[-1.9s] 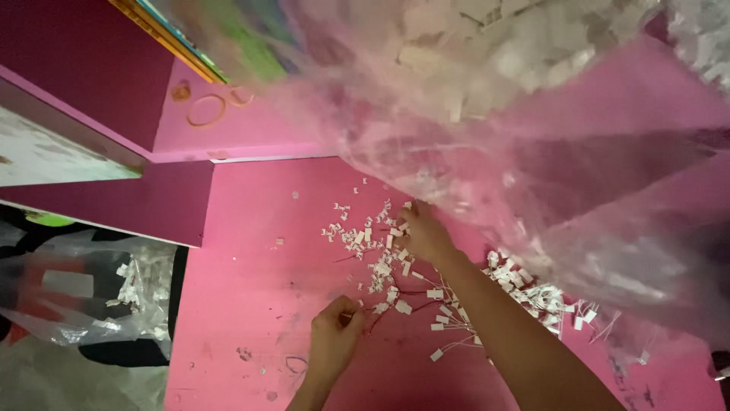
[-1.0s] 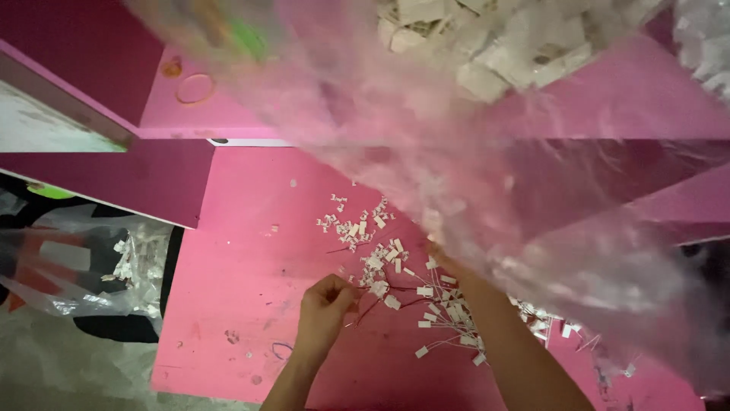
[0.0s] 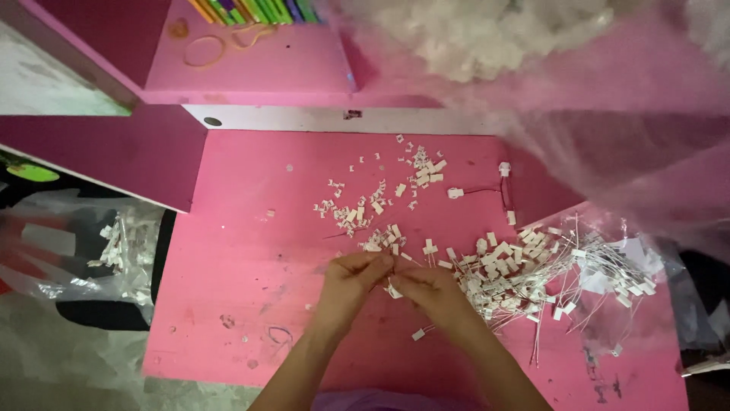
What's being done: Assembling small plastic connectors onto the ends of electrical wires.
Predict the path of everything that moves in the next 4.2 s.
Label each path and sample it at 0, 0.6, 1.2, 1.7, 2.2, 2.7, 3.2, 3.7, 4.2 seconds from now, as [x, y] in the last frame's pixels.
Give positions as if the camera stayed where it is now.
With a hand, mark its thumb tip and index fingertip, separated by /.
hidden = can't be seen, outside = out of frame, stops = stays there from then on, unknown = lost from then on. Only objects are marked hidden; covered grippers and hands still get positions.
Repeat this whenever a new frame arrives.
red wire pair with white plug: [386, 282] [373, 321] [390, 291] [369, 315] [369, 317] [370, 321] [370, 319] [393, 296] [376, 300]
white connector housing: hidden hidden hidden [421, 277] [418, 288] [417, 287] [403, 291] stops
left hand: [386, 260]/[395, 260] [399, 285]/[406, 300] [397, 288]/[409, 293] [385, 298]/[391, 311] [386, 302]/[391, 315] [385, 302]/[390, 316] [390, 297]/[394, 311] [391, 297]/[397, 305] [389, 288]/[394, 288]
right hand: [397, 282]/[390, 286] [420, 270]/[406, 275] [414, 275]/[411, 277] [427, 283]/[405, 273] [430, 281]/[411, 279] [432, 274]/[415, 281] [413, 276]/[402, 290] [419, 275]/[403, 285] [418, 278]/[409, 295]

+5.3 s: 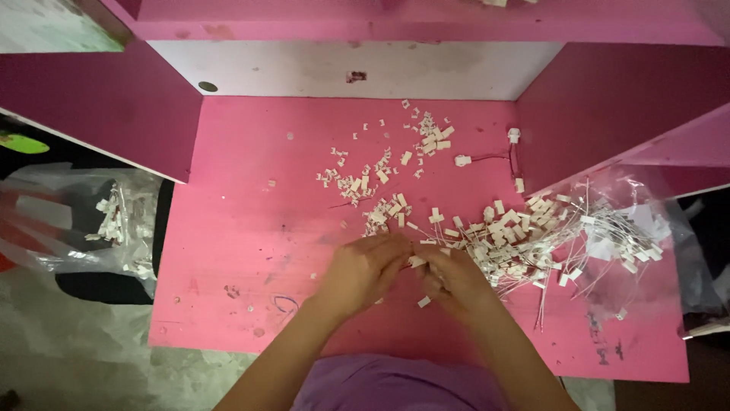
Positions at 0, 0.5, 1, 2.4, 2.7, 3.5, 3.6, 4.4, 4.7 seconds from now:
red wire pair with white plug: [394, 277] [389, 264] [399, 266] [399, 315] [403, 324] [429, 285] [423, 289] [410, 288] [404, 282]
white connector housing: [416, 260] [417, 255] [418, 257] [412, 290] [413, 298] [441, 264] [439, 266] [437, 256] [433, 256]
white wire pair with white plug: hidden hidden hidden [401, 226] [388, 236] [374, 303] [367, 303] [408, 266] [414, 260]
left hand: [403, 257]/[408, 247] [402, 268]/[403, 251] [411, 271]/[410, 251] [399, 255]/[402, 251] [377, 214]/[386, 211] [411, 262]/[420, 265] [414, 267]/[419, 267] [407, 270]/[405, 276] [408, 266]/[404, 274]
right hand: [422, 251]/[420, 262] [430, 245]/[425, 256] [427, 245]/[427, 257] [402, 274]/[395, 276] [405, 275]/[398, 275] [440, 235]/[431, 236] [432, 239]/[427, 245] [444, 229]/[432, 249] [440, 233]/[430, 251]

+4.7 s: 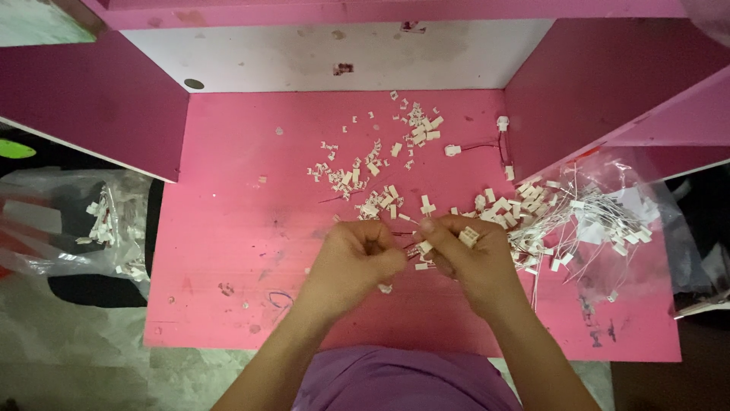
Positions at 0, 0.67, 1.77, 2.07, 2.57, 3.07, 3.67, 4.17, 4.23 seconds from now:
red wire pair with white plug: [396, 274] hidden hidden hidden hidden [389, 268] [391, 257] [384, 260] [384, 260]
white connector housing: [424, 247] [417, 244] [408, 254] [407, 254] [404, 259] [411, 255] [409, 245] [403, 246] [403, 249]
white wire pair with white plug: [405, 251] hidden hidden [394, 254] [391, 264] [371, 255] [371, 245] [370, 250] [371, 251]
left hand: [400, 258]/[396, 266] [401, 250]/[396, 260] [394, 259]/[399, 253] [383, 252]/[388, 259] [388, 255]/[387, 261] [337, 209]/[337, 209] [357, 201]/[360, 194] [388, 226]/[395, 217] [388, 230]/[397, 220]
right hand: [431, 223]/[422, 242] [422, 224]/[412, 236] [413, 233]/[404, 245] [412, 230]/[403, 242] [404, 238]/[399, 251] [412, 237]/[409, 257] [403, 232]/[395, 243] stops

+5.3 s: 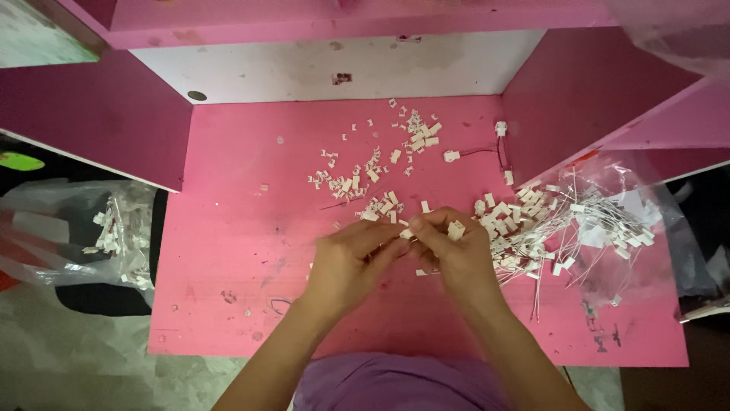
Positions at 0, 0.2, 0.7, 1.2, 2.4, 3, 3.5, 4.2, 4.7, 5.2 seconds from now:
red wire pair with white plug: hidden hidden [263, 269] [270, 253] stops
white connector housing: [407, 233] [401, 232] [304, 245] [299, 237] stops
white wire pair with white plug: hidden hidden [251, 264] [259, 249] stops
red wire pair with white plug: hidden hidden [367, 254] [365, 256] [397, 235] [375, 268] [371, 270] [394, 258] [400, 251] [384, 277]
left hand: [399, 244]/[399, 227] [396, 241]/[394, 225] [321, 248]/[317, 240] [348, 267]/[345, 265] [393, 231]/[396, 231] [391, 245]/[393, 249] [381, 254]/[380, 262] [398, 257]/[393, 264] [397, 258]/[395, 266] [400, 250]/[406, 250]
right hand: [416, 220]/[415, 226] [407, 222]/[407, 228] [431, 225]/[427, 244] [384, 256]/[388, 234] [418, 229]/[409, 227] [408, 231]/[395, 225] [424, 234]/[401, 228] [432, 221]/[415, 234] [426, 222]/[420, 231] [426, 222]/[417, 218]

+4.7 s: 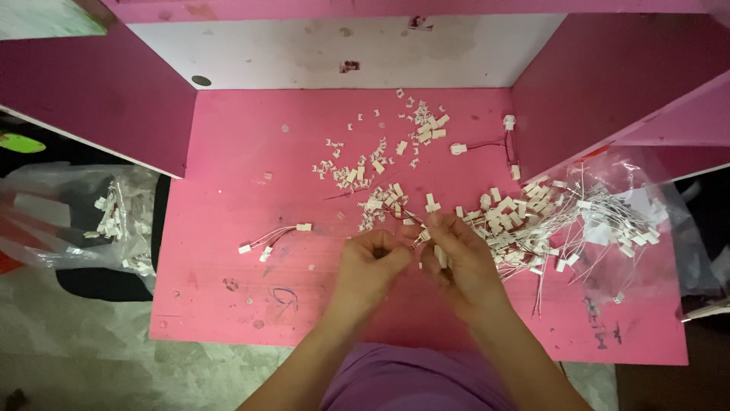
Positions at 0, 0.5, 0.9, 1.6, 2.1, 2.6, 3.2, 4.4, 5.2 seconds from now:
red wire pair with white plug: [408, 247] [392, 272] [403, 237] [403, 256] [390, 277] [376, 272] [389, 257] [417, 295] [383, 291]
white connector housing: [425, 235] [422, 234] [417, 232] [417, 249] [418, 259] [406, 254] [407, 254] [440, 275] [409, 266]
left hand: [405, 254]/[402, 262] [408, 245]/[415, 246] [407, 245]/[411, 243] [342, 219]/[342, 220] [362, 224]/[358, 223] [395, 242]/[399, 236] [394, 258]/[400, 241] [427, 216]/[425, 216] [410, 229]/[413, 230]
right hand: [436, 218]/[429, 227] [436, 217]/[427, 213] [426, 225]/[411, 223] [440, 239]/[431, 253] [420, 249]/[415, 254] [409, 242]/[402, 247] [419, 243]/[407, 254] [443, 265]/[440, 261] [409, 257]/[401, 256]

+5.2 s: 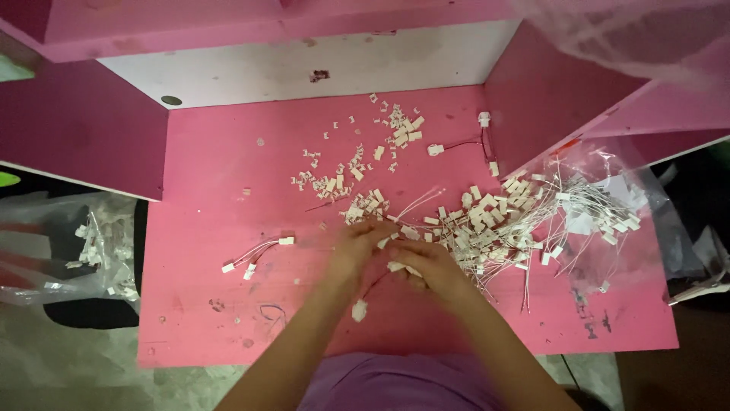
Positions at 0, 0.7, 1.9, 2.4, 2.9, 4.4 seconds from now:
red wire pair with white plug: [370, 293] [391, 272] [390, 270] [402, 250] [400, 248] [377, 255]
white connector housing: [395, 266] [424, 244] [423, 239] [432, 232] [421, 234] [421, 233]
white wire pair with white plug: [401, 219] [386, 252] [367, 236] [363, 238] [372, 239] [391, 240]
left hand: [392, 229]/[397, 230] [392, 221]/[404, 224] [395, 243]/[400, 241] [388, 252]/[381, 250] [391, 250]/[389, 237] [379, 248]/[375, 242]
right hand: [394, 257]/[386, 257] [421, 233]/[414, 222] [434, 216]/[418, 221] [448, 211]/[426, 225] [433, 210]/[415, 228] [438, 214]/[418, 225]

